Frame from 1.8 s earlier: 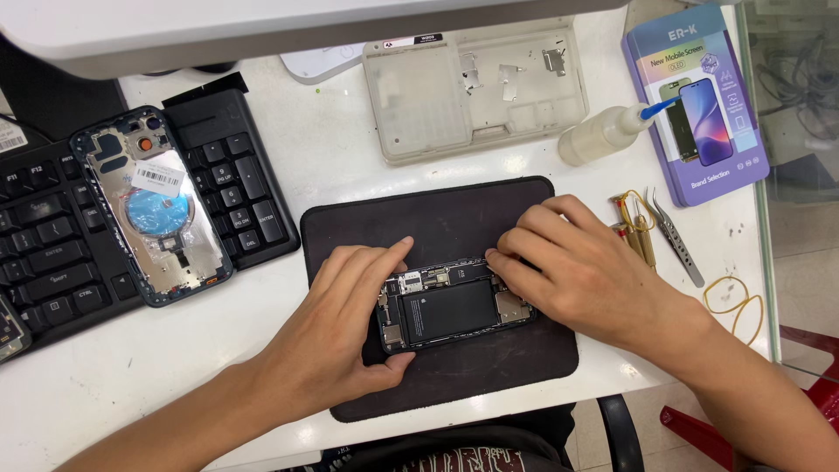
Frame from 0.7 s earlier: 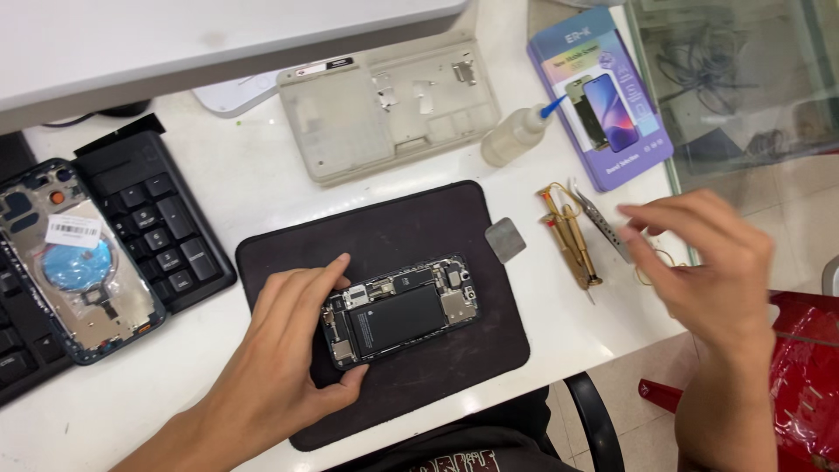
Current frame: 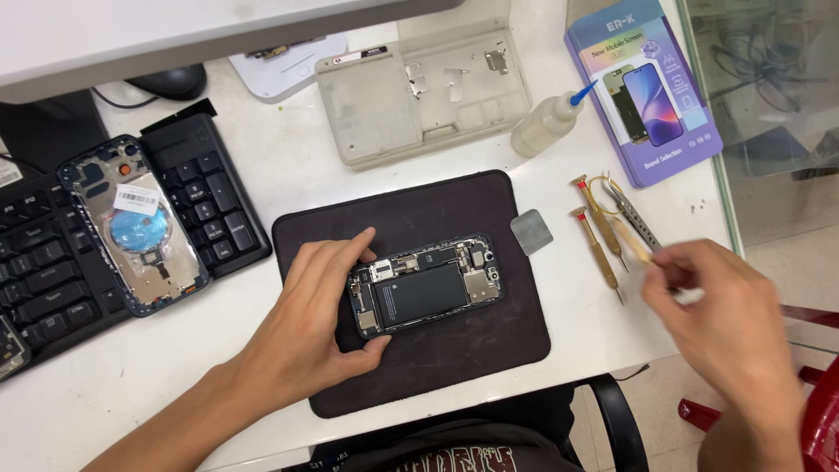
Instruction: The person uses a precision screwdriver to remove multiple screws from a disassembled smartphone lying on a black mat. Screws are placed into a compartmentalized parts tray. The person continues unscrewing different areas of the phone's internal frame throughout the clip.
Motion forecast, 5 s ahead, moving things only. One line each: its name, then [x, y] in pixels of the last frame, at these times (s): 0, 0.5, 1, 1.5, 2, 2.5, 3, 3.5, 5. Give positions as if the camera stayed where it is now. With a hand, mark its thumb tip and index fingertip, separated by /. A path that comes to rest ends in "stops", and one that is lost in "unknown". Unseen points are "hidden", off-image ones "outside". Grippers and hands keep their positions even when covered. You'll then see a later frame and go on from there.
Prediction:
gold precision screwdriver with black cap: [634, 245] [656, 295] [522, 287] [517, 287] [524, 281] [532, 274] [540, 267] [537, 277] [509, 294]
left hand: [383, 347]/[370, 232] [386, 345]/[373, 231] [387, 347]/[375, 232] [387, 349]/[375, 234] [451, 337]/[456, 295] [452, 321]/[454, 283] [474, 315]/[471, 291] [463, 308]/[458, 298] [462, 303]/[443, 306]
right hand: [650, 273]/[663, 258] [704, 270]/[693, 255] [503, 304]/[528, 251] [495, 303]/[522, 253] [522, 326]/[465, 298] [491, 338]/[460, 266] [527, 282]/[538, 211] [520, 284]/[534, 235] [504, 327]/[477, 255]

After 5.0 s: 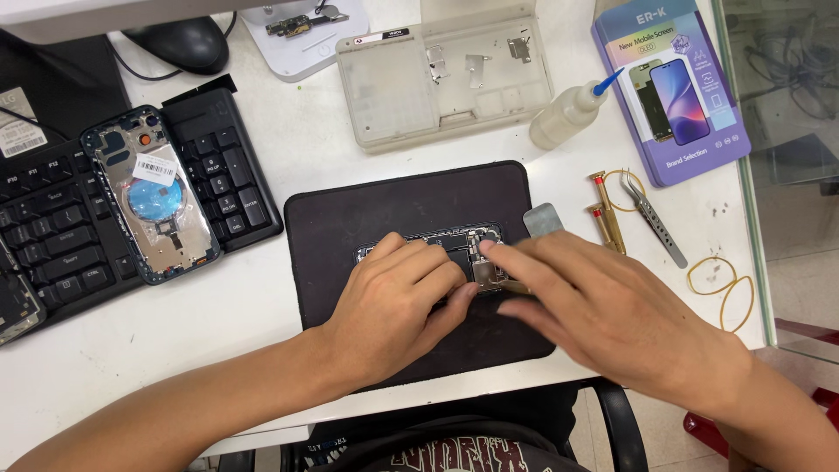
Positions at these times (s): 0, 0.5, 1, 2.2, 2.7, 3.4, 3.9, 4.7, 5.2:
gold precision screwdriver with black cap: [520, 286] [580, 253] [585, 243] [596, 252] [594, 258] [610, 263] [569, 280] [552, 281] [540, 282]
opened smartphone with exposed battery: [435, 266] [437, 265] [441, 264] [441, 264] [446, 263] [454, 264] [447, 264] stops
left hand: [473, 293]/[453, 295] [484, 298]/[485, 282] [463, 247]/[461, 236] [450, 196]/[467, 172] [462, 281]/[455, 278] [466, 282]/[449, 277] [456, 293]/[452, 279] [449, 295]/[441, 284] [452, 291]/[438, 285]
right hand: [513, 320]/[490, 244] [564, 266]/[579, 190] [566, 250]/[586, 181] [584, 253]/[602, 195] [575, 258]/[610, 204] [593, 260]/[630, 209] [542, 288]/[568, 244] [520, 303]/[512, 267] [524, 315]/[520, 228]

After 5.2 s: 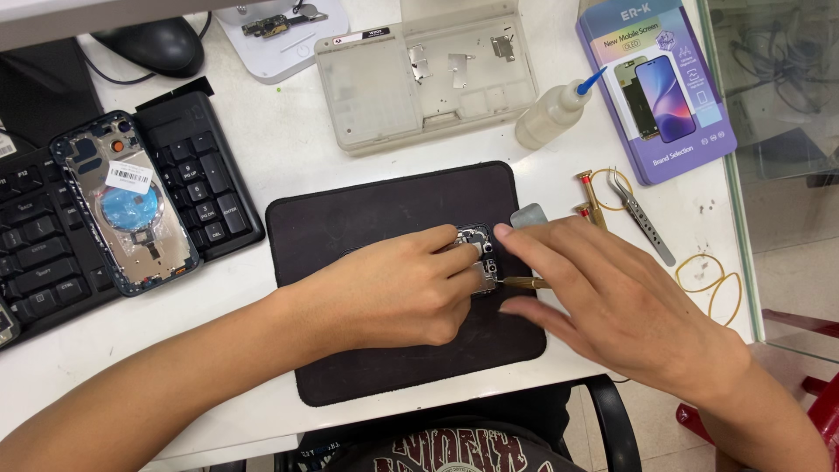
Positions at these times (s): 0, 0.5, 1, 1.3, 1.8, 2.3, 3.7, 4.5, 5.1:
gold precision screwdriver with black cap: [527, 282] [560, 278] [599, 233] [593, 233] [606, 227] [607, 226] [617, 225] [577, 246] [576, 248]
left hand: [441, 292]/[426, 287] [443, 292]/[434, 289] [512, 307]/[509, 271] [517, 301]/[511, 281] [429, 87]/[423, 79] [430, 88]/[424, 82] [445, 282]/[433, 280] [442, 287]/[440, 266] [450, 272]/[452, 258]
right hand: [513, 315]/[504, 227] [544, 300]/[545, 216] [587, 241]/[616, 157] [576, 243]/[602, 164] [590, 236]/[636, 159] [593, 236]/[635, 159] [600, 232]/[647, 156] [558, 257]/[592, 183] [554, 258]/[594, 188]

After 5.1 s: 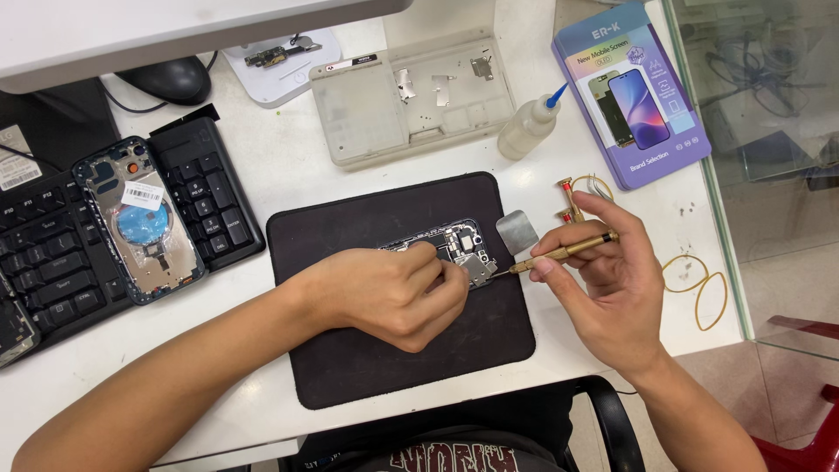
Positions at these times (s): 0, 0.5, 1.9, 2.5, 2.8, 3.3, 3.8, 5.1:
gold precision screwdriver with black cap: [561, 253] [551, 270] [572, 277] [566, 279] [566, 281] [573, 279] [636, 273] [539, 286]
opened smartphone with exposed battery: [419, 262] [417, 261] [417, 271] [417, 271] [417, 271] [417, 271] [427, 270] [421, 294]
small metal shield plate: [478, 270] [479, 269] [423, 89] [429, 98] [426, 106] [426, 114] stops
left hand: [442, 279]/[443, 265] [461, 287]/[462, 257] [407, 86]/[412, 78] [412, 94]/[411, 87] [410, 99]/[409, 93] [413, 98]/[411, 80] [429, 324]/[423, 229] [420, 345]/[424, 268]
right hand: [542, 264]/[574, 196] [528, 272]/[520, 238] [531, 266]/[529, 251] [527, 268]/[525, 253] [526, 270]/[524, 255] [534, 268]/[530, 253] [685, 251]/[615, 235] [526, 289]/[558, 239]

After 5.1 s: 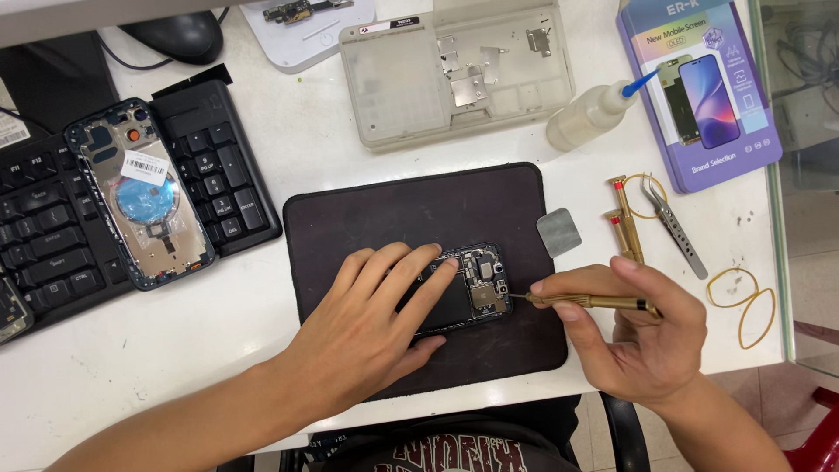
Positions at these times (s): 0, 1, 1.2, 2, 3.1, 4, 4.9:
gold precision screwdriver with black cap: [585, 302] [561, 294] [554, 258] [562, 279] [579, 301] [494, 291] [544, 301]
right hand: [564, 300]/[619, 254] [542, 296]/[572, 247] [548, 266]/[554, 205] [552, 287]/[573, 232] [571, 302]/[596, 252] [494, 302]/[480, 277] [524, 319]/[492, 289]

